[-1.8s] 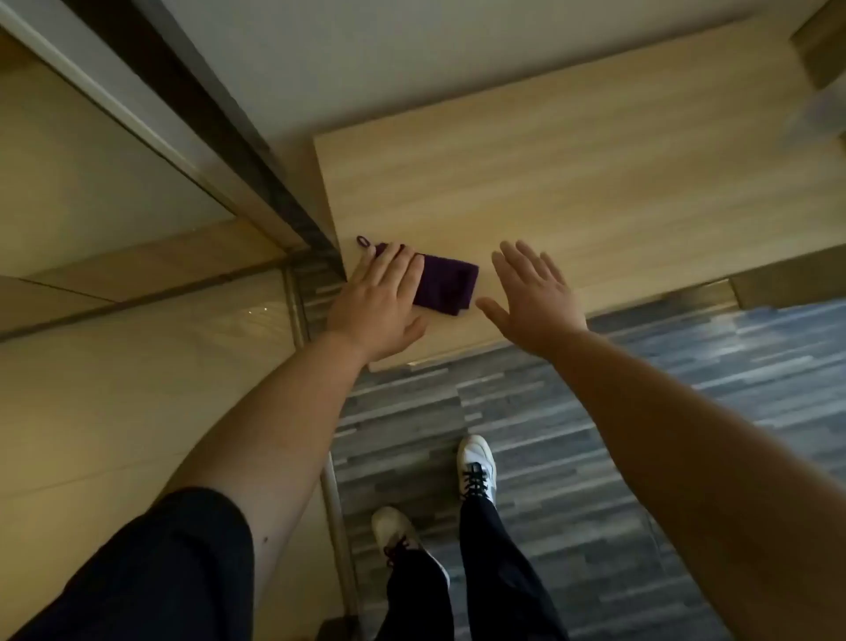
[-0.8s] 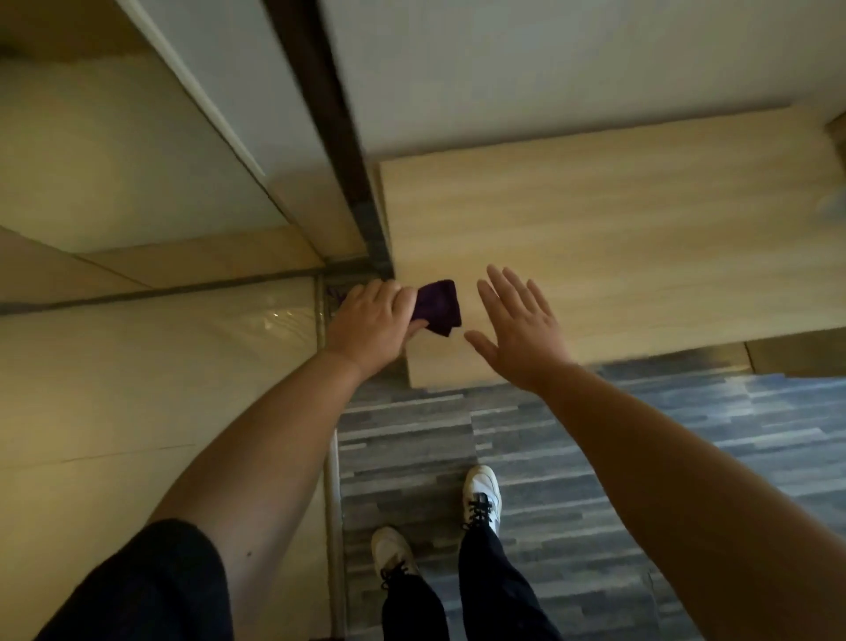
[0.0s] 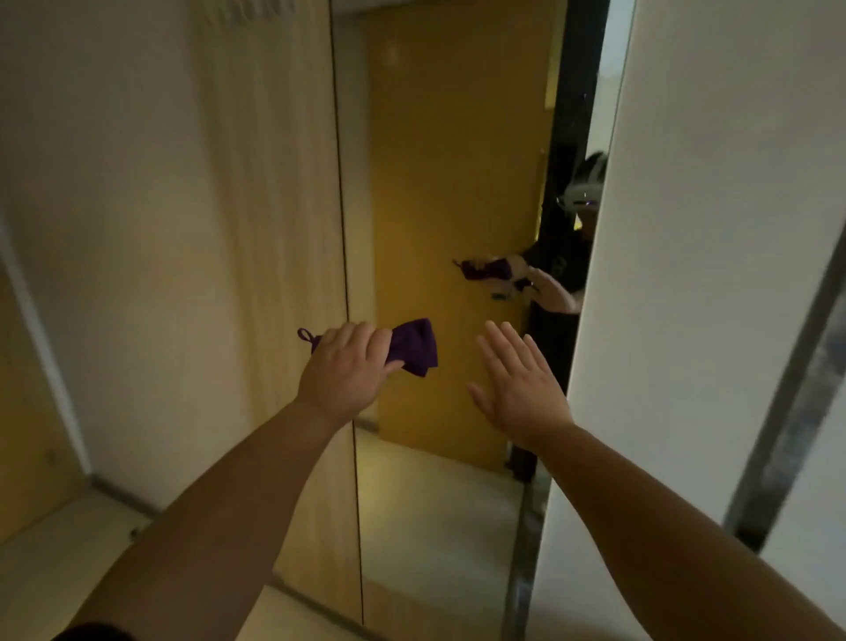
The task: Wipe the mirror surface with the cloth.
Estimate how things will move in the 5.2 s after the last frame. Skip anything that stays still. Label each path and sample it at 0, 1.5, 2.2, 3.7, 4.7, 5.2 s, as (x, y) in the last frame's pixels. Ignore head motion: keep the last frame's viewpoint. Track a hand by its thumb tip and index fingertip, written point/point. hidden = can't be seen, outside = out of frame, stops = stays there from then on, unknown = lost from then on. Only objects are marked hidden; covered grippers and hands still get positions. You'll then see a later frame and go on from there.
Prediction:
purple cloth: (383, 349) (367, 12) (384, 219) (428, 206) (482, 234) (514, 32)
left hand: (398, 355)/(374, 341) (371, 7)/outside (404, 242)/(403, 208) (437, 202)/(442, 186) (489, 252)/(498, 224) (524, 36)/outside
right hand: (466, 379)/(478, 337) (437, 103)/(462, 62) (454, 115)/(466, 75) (537, 121)/(559, 89) (547, 124)/(557, 99) (619, 120)/(651, 82)

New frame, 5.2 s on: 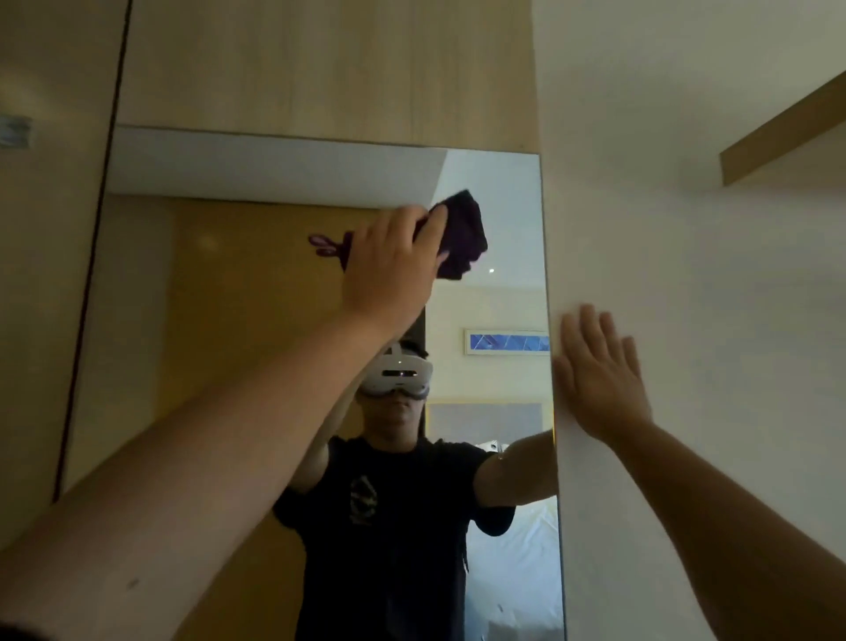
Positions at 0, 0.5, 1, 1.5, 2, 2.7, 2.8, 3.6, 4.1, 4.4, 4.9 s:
purple cloth: (420, 244) (467, 349) (472, 473) (518, 244) (529, 530) (143, 508) (70, 530) (166, 489) outside outside (264, 527)
left hand: (437, 250)/(427, 212) (490, 368)/(491, 326) (488, 476)/(498, 445) (541, 261)/(538, 223) (539, 546)/(567, 513) (169, 519)/(167, 472) (94, 547)/(91, 496) (192, 497)/(198, 463) outside outside (276, 534)/(292, 500)
right hand: (559, 353)/(572, 314) (565, 351)/(574, 313) (583, 360)/(584, 323) (588, 370)/(596, 325) (611, 371)/(600, 349) (294, 545)/(311, 478) (226, 587)/(258, 508) (257, 609)/(277, 537) (264, 600)/(282, 533) (265, 609)/(287, 536) (380, 611)/(394, 543)

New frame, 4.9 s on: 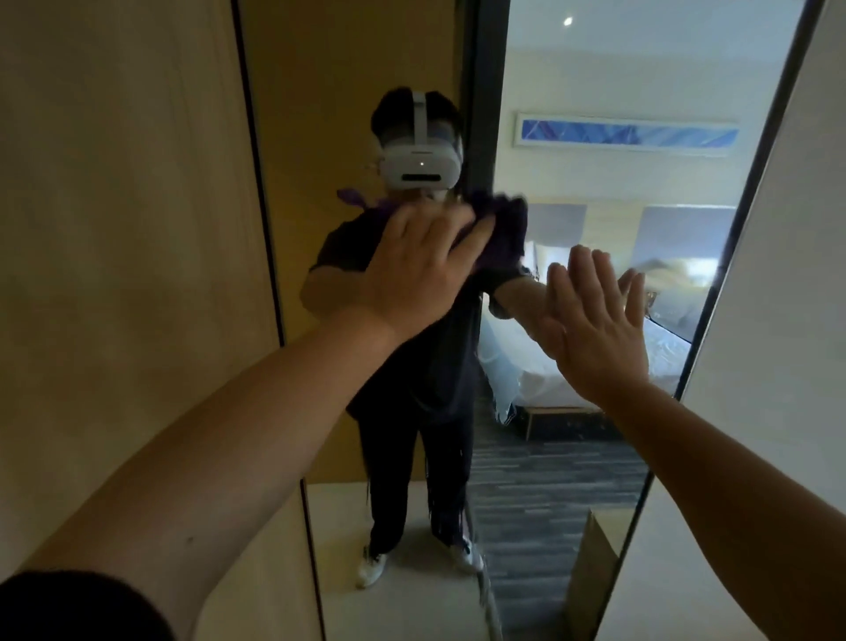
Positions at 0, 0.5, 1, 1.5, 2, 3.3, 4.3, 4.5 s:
purple cloth: (452, 238) (443, 433) (543, 140) (509, 464) (614, 147) (692, 180) (531, 417) (418, 451)
left hand: (463, 245)/(480, 213) (445, 433)/(468, 421) (566, 159)/(578, 116) (517, 471)/(540, 456) (626, 169)/(642, 125) (709, 195)/(731, 161) (540, 424)/(556, 399) (425, 459)/(437, 432)
right hand: (548, 314)/(563, 263) (560, 311)/(570, 264) (628, 312)/(652, 265) (625, 312)/(651, 262) (659, 319)/(686, 269) (720, 319)/(760, 274) (670, 385)/(694, 330) (565, 473)/(581, 414)

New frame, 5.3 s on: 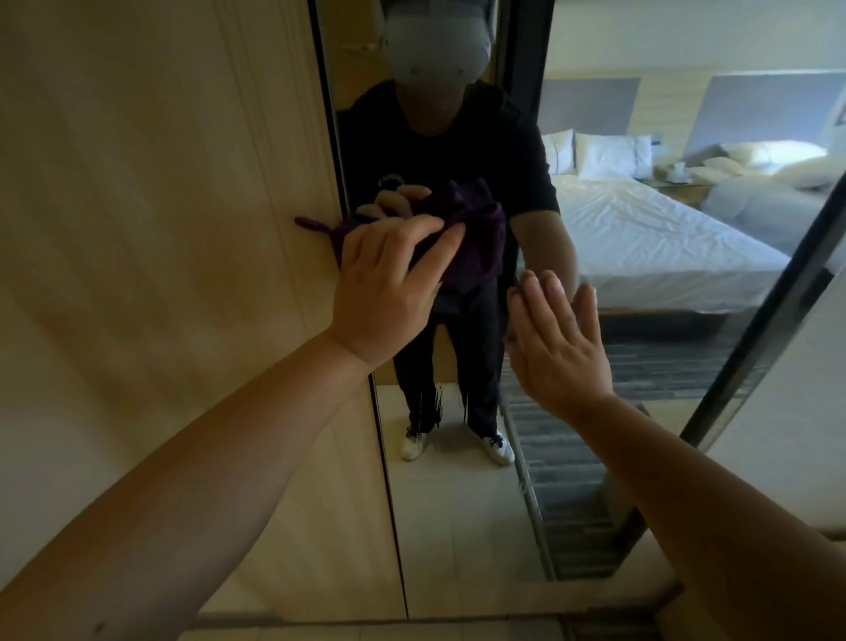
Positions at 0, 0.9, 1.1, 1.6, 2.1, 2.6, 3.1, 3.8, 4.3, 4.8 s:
purple cloth: (423, 251) (432, 467) (440, 395) (502, 360) (495, 455) (606, 308) (569, 452) (661, 349) (607, 450) (775, 250)
left hand: (434, 252)/(451, 221) (443, 468)/(463, 459) (451, 396)/(467, 381) (513, 360)/(534, 344) (509, 454)/(525, 443) (618, 307)/(645, 291) (583, 453)/(601, 444) (671, 350)/(700, 336) (625, 451)/(640, 443) (791, 246)/(819, 231)
right hand: (512, 332)/(517, 287) (517, 327)/(518, 287) (574, 339)/(578, 293) (612, 324)/(637, 282) (632, 337)/(645, 293) (693, 346)/(711, 304) (686, 344)/(710, 303) (759, 337)/(778, 295) (774, 339)/(783, 298) (831, 330)/outside

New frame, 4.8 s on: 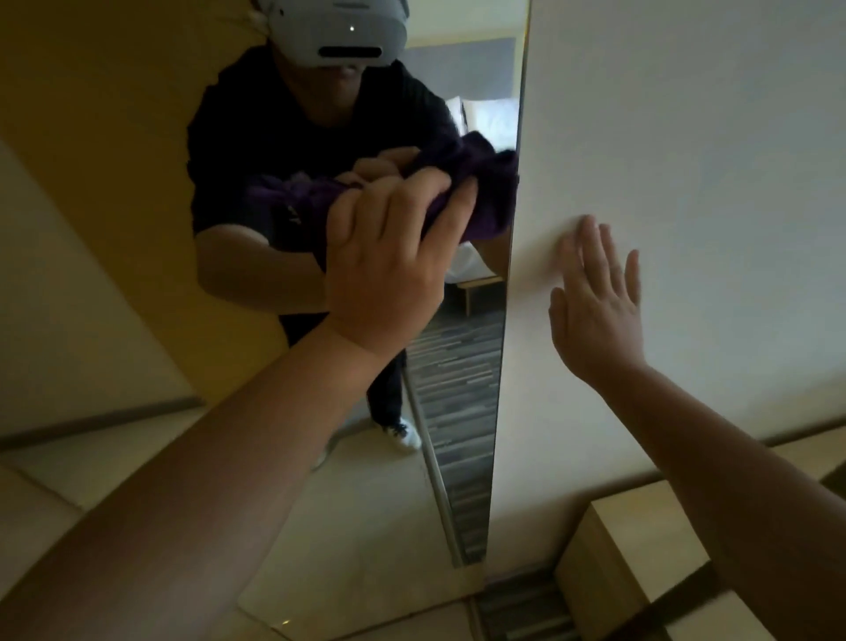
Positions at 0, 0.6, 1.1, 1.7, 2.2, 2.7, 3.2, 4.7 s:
purple cloth: (420, 209) (447, 452) (223, 458) (97, 528) (144, 575) (154, 500) (244, 571) (308, 575)
left hand: (435, 201)/(460, 178) (471, 455)/(484, 437) (239, 457)/(266, 429) (113, 521)/(113, 510) (161, 566)/(153, 568) (180, 496)/(172, 489) (257, 564)/(264, 561) (316, 575)/(335, 561)
right hand: (563, 288)/(574, 230) (565, 315)/(570, 259) (395, 428)/(404, 372) (271, 508)/(259, 460) (293, 534)/(283, 500) (304, 495)/(301, 459) (305, 489)/(301, 466) (371, 493)/(381, 455)

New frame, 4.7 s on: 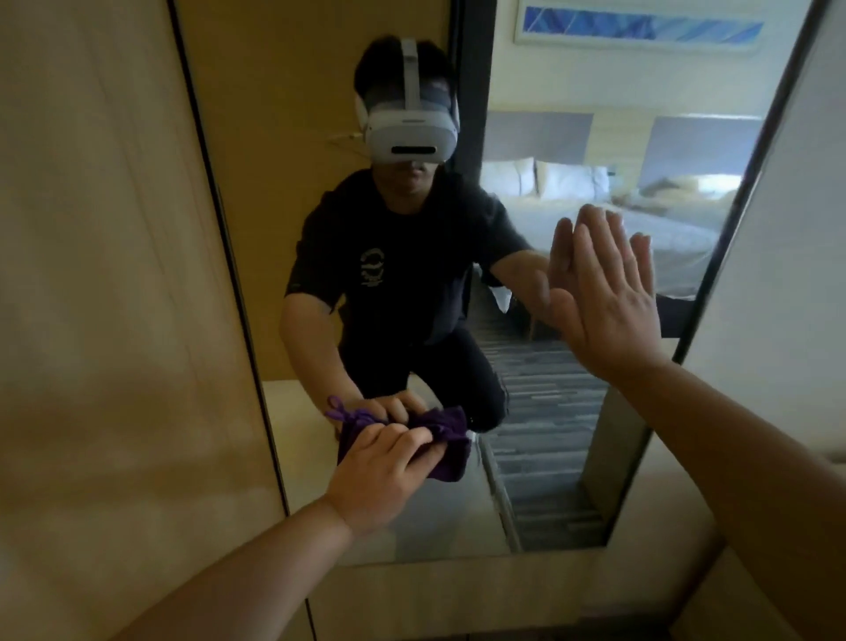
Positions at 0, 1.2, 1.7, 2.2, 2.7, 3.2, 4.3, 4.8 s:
purple cloth: (404, 449) (488, 395) (588, 241) (545, 439) (700, 130) (595, 456) (312, 461) (325, 427)
left hand: (415, 452)/(444, 438) (502, 396)/(526, 377) (597, 244)/(626, 221) (562, 444)/(582, 430) (712, 141)/(741, 111) (608, 472)/(630, 454) (317, 468)/(332, 441) (345, 428)/(349, 409)
right hand: (557, 282)/(587, 219) (610, 309)/(634, 251) (665, 293)/(699, 234) (686, 294)/(705, 236) (727, 293)/(779, 242) (728, 291)/(777, 241) (434, 475)/(437, 421) (423, 463)/(423, 419)

